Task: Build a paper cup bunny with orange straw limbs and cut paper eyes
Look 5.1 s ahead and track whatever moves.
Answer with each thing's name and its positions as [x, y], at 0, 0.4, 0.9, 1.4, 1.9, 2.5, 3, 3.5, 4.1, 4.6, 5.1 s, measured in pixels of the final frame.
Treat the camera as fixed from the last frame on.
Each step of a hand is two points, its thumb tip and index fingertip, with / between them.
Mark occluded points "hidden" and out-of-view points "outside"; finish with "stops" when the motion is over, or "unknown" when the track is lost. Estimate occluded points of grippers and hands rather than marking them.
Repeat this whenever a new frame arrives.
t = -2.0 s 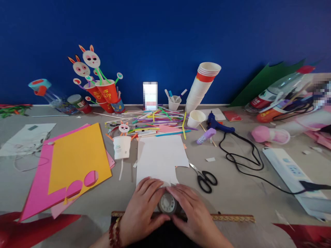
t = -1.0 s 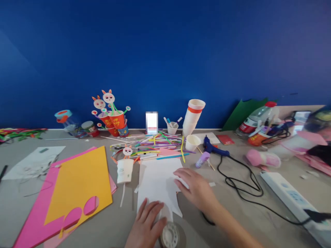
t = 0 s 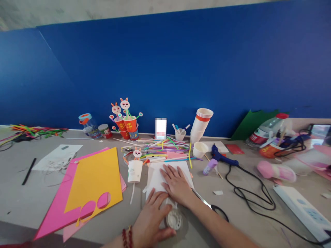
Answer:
clear tape roll: [174, 220] [173, 208] [173, 209] [173, 210] [172, 208] [173, 209] [174, 210] [175, 209] [175, 209] [173, 210] [171, 209]
black gel pen: hidden hidden hidden [145, 141] [184, 175] [193, 185] [194, 186] [196, 190] [229, 189] [192, 204] [186, 207]
clear and black pen cap: hidden hidden hidden [140, 144] [174, 182] [180, 192] [180, 193] [176, 197] hidden hidden hidden
left hand: [178, 235]/[173, 212] [177, 223]/[172, 203] [175, 221]/[171, 200] [175, 224]/[171, 200] [175, 223]/[173, 202] [173, 220]/[174, 201] [174, 223]/[175, 201] [178, 198]/[174, 202] [161, 198]/[164, 197] [178, 223]/[175, 201] [175, 219]/[174, 201]
right hand: [163, 183]/[160, 171] [163, 178]/[160, 166] [140, 149]/[141, 146] [148, 139]/[148, 139] [188, 165]/[190, 171] [201, 176]/[199, 181] [203, 178]/[202, 182] [187, 185]/[188, 194] [223, 181]/[223, 187] [183, 203]/[183, 208] [179, 207]/[180, 214]

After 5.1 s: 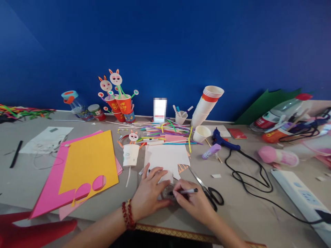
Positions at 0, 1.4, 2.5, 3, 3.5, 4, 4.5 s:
clear tape roll: [169, 194] [168, 193] [170, 184] stops
black gel pen: [184, 192] [180, 188] [186, 186] [185, 186] [194, 181] [181, 182] [171, 179]
left hand: [171, 201]/[172, 184] [174, 203]/[172, 185] [173, 194]/[173, 176] [174, 194]/[173, 176] [171, 193]/[171, 176] stops
right hand: [177, 191]/[178, 197] [174, 186]/[176, 194] [181, 183]/[174, 173] [180, 183]/[174, 172] [186, 180]/[182, 181] [176, 183]/[175, 188] [171, 182]/[170, 184]

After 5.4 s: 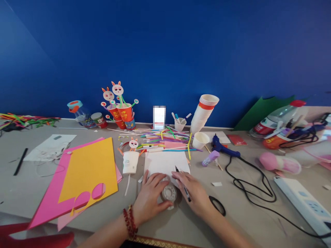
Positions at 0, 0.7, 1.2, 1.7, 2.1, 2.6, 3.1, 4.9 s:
clear tape roll: [169, 193] [160, 177] [120, 137] [114, 141] stops
black gel pen: [183, 184] [195, 193] [200, 189] [200, 189] [208, 184] [173, 183] [175, 189] [182, 190]
clear and black pen cap: hidden hidden [154, 182] [154, 182] [154, 182] [156, 185] [161, 183] [169, 182]
left hand: [172, 204]/[171, 184] [161, 186]/[163, 169] [123, 140]/[120, 132] [116, 141]/[113, 136] [114, 140]/[113, 136] [153, 182]/[157, 183] [156, 178]/[159, 181] [163, 172]/[172, 169]
right hand: [179, 180]/[171, 174] [188, 185]/[179, 177] [190, 185]/[186, 180] [194, 187]/[187, 180] [202, 202]/[201, 175] [182, 193]/[172, 180] [185, 197]/[174, 189] [191, 196]/[181, 189]

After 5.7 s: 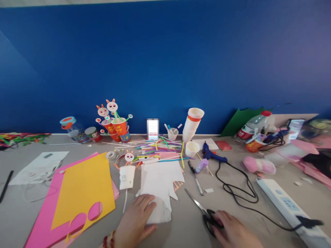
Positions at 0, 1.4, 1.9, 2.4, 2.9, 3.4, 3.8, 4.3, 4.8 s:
black-handled scissors: [206, 215] hidden [173, 240] [172, 237] [171, 238] [170, 234] [184, 244] [180, 220] [186, 225]
left hand: [151, 223]/[157, 206] [160, 217]/[161, 222] [163, 217]/[162, 225] [163, 218]/[162, 226] [163, 217]/[163, 225] [165, 219]/[164, 226] [156, 212]/[157, 217] [163, 223]/[163, 209] [164, 219]/[164, 211]

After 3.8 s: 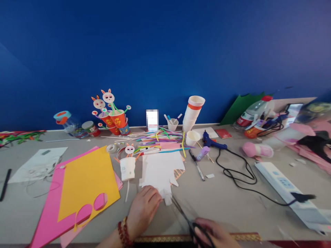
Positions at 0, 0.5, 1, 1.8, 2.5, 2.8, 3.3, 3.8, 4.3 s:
black-handled scissors: [191, 225] [188, 204] [194, 207] [181, 191] [178, 188] [180, 191] [196, 214] [197, 216] [215, 203]
small white paper cutout: hidden hidden hidden hidden hidden [161, 193] [163, 186] [170, 179] [162, 176]
left hand: [160, 199]/[161, 203] [167, 208]/[166, 195] [168, 204]/[168, 197] [154, 200]/[161, 204] [153, 200]/[160, 202] [153, 200]/[159, 202] [156, 189]/[161, 191] [159, 184]/[168, 175] [159, 177]/[161, 176]
right hand: [190, 223]/[193, 235] [182, 200]/[189, 211] [186, 205]/[194, 215] [179, 190]/[187, 195] [178, 191]/[187, 191] [180, 194]/[187, 191] [201, 213]/[196, 205] [201, 215]/[192, 208] [213, 202]/[204, 197]

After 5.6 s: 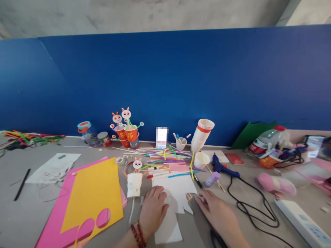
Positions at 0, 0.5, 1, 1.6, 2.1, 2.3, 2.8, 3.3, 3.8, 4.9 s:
white marker with black tip: hidden [150, 164] [157, 151] [187, 206] [193, 211] [251, 198] [187, 200] [178, 199] [179, 202] [177, 202]
left hand: [164, 203]/[168, 198] [165, 203]/[168, 193] [165, 200]/[168, 195] [167, 207]/[169, 213] [179, 223]/[174, 235] [169, 220]/[159, 240] [160, 216]/[166, 206] stops
right hand: [199, 197]/[199, 200] [152, 167]/[152, 167] [159, 147]/[157, 147] [176, 205]/[176, 207] [182, 201]/[189, 216] [231, 187]/[235, 201] [176, 195]/[179, 202] [172, 198]/[173, 202] [172, 200]/[172, 205] [171, 200]/[171, 205]

